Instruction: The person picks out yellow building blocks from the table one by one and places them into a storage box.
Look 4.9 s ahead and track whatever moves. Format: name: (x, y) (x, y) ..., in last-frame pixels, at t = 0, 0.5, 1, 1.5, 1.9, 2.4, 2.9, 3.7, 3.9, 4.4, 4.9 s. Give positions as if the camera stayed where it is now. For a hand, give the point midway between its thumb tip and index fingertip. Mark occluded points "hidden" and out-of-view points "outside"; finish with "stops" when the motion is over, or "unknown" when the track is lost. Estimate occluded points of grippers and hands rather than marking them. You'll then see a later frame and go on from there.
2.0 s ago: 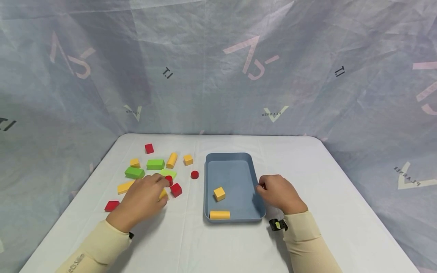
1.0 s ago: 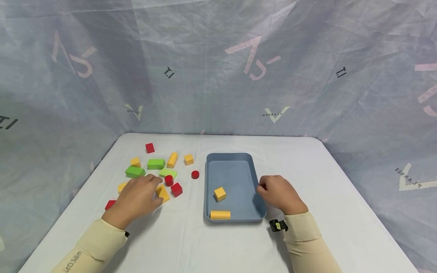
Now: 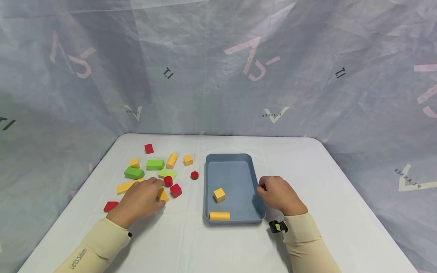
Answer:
yellow triangular block: (163, 195) (163, 196) (163, 197) (163, 196) (163, 196) (163, 196) (164, 194) (169, 192) (170, 192) (175, 191) (179, 189)
left hand: (163, 196) (164, 198) (163, 198) (164, 198) (164, 197) (164, 196) (165, 195) (169, 194) (170, 194) (175, 192) (180, 190)

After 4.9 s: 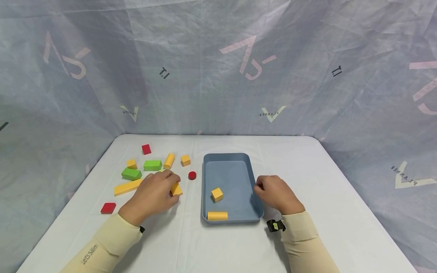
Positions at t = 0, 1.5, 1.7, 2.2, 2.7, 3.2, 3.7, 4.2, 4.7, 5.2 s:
yellow triangular block: (176, 190) (194, 192) (196, 193) (199, 194) (201, 196) (204, 198) (206, 200) stops
left hand: (177, 190) (196, 192) (198, 193) (202, 195) (203, 197) (205, 199) (206, 201) (208, 203) (211, 198) (212, 198)

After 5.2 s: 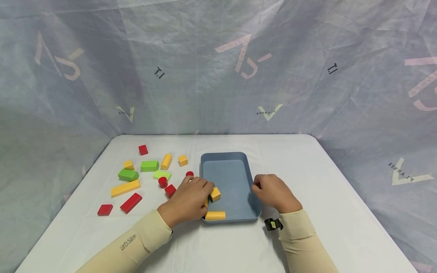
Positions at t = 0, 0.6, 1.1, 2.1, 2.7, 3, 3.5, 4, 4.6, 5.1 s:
left hand: (209, 198) (210, 199) (210, 200) (211, 200) (206, 193) (200, 189) (186, 186) (171, 185) (163, 187) (156, 188)

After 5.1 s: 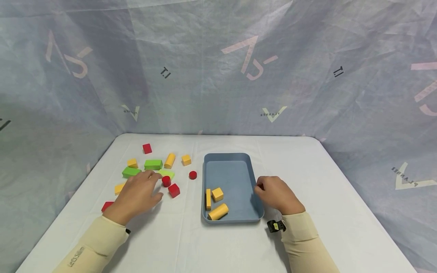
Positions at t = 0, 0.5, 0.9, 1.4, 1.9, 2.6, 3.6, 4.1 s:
long flat yellow block: (119, 189) (119, 189) (119, 189) (119, 189) (119, 189) (119, 189) (137, 185) (137, 185)
left hand: (160, 187) (155, 188) (150, 188) (146, 189) (141, 188) (138, 192) (131, 195) (130, 193)

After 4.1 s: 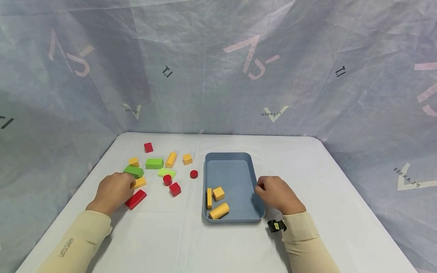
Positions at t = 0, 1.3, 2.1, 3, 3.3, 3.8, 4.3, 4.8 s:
long flat yellow block: (139, 183) (139, 183) (144, 176) (157, 169) (162, 168) (168, 166) (180, 168) (187, 172)
left hand: (131, 191) (132, 190) (138, 184) (152, 175) (155, 175) (164, 174) (174, 175) (182, 176)

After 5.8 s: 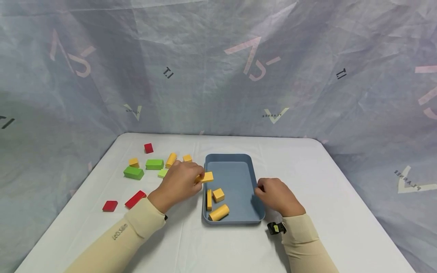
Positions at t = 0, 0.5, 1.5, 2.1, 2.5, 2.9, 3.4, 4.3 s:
long flat yellow block: (206, 177) (213, 181) (225, 186) (229, 189) (232, 193) (232, 196) (234, 198) (235, 202)
left hand: (201, 180) (209, 184) (220, 188) (225, 192) (226, 195) (227, 198) (229, 203) (231, 205)

